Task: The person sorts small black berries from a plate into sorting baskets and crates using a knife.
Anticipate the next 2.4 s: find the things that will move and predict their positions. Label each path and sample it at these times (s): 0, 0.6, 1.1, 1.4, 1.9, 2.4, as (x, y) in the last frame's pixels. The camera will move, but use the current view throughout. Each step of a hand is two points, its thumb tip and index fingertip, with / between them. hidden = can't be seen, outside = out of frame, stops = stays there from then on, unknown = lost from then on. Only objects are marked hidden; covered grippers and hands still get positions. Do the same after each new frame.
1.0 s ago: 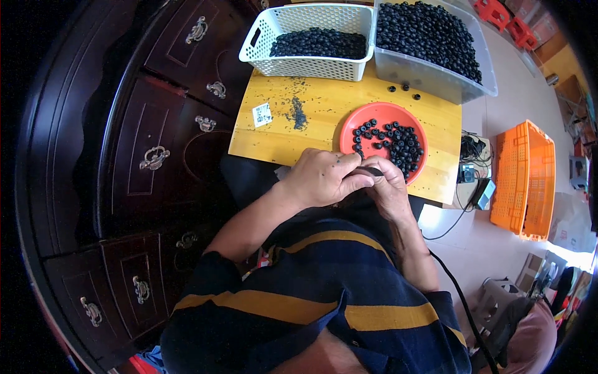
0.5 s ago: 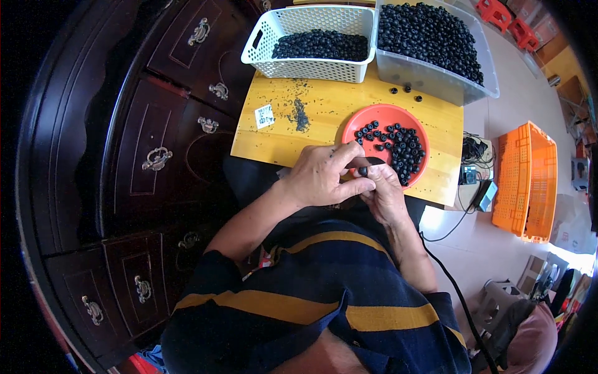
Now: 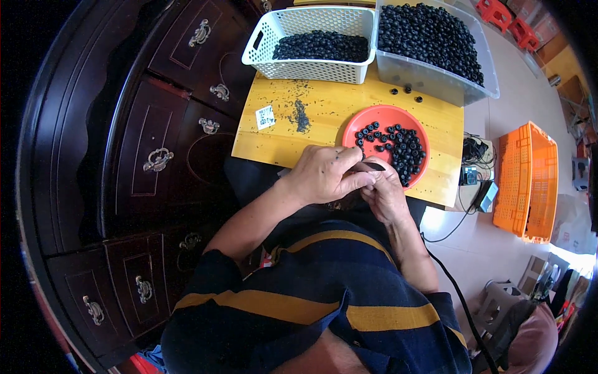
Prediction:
small dark-bladed knife: (368, 166) (370, 168) (366, 161) (369, 167) (361, 140) (366, 145)
handful of black berries: hidden hidden (361, 170) (365, 170) (371, 171) (376, 171)
left hand: (372, 181)/(353, 166) (372, 181)/(353, 165) (371, 180)/(351, 161) (370, 181)/(352, 165) (359, 157)/(351, 143) (361, 158)/(368, 138)
right hand: (373, 164)/(357, 163) (372, 163)/(359, 165) (370, 165)/(353, 163) (371, 164)/(361, 166) (368, 158)/(360, 166) (394, 145)/(365, 139)

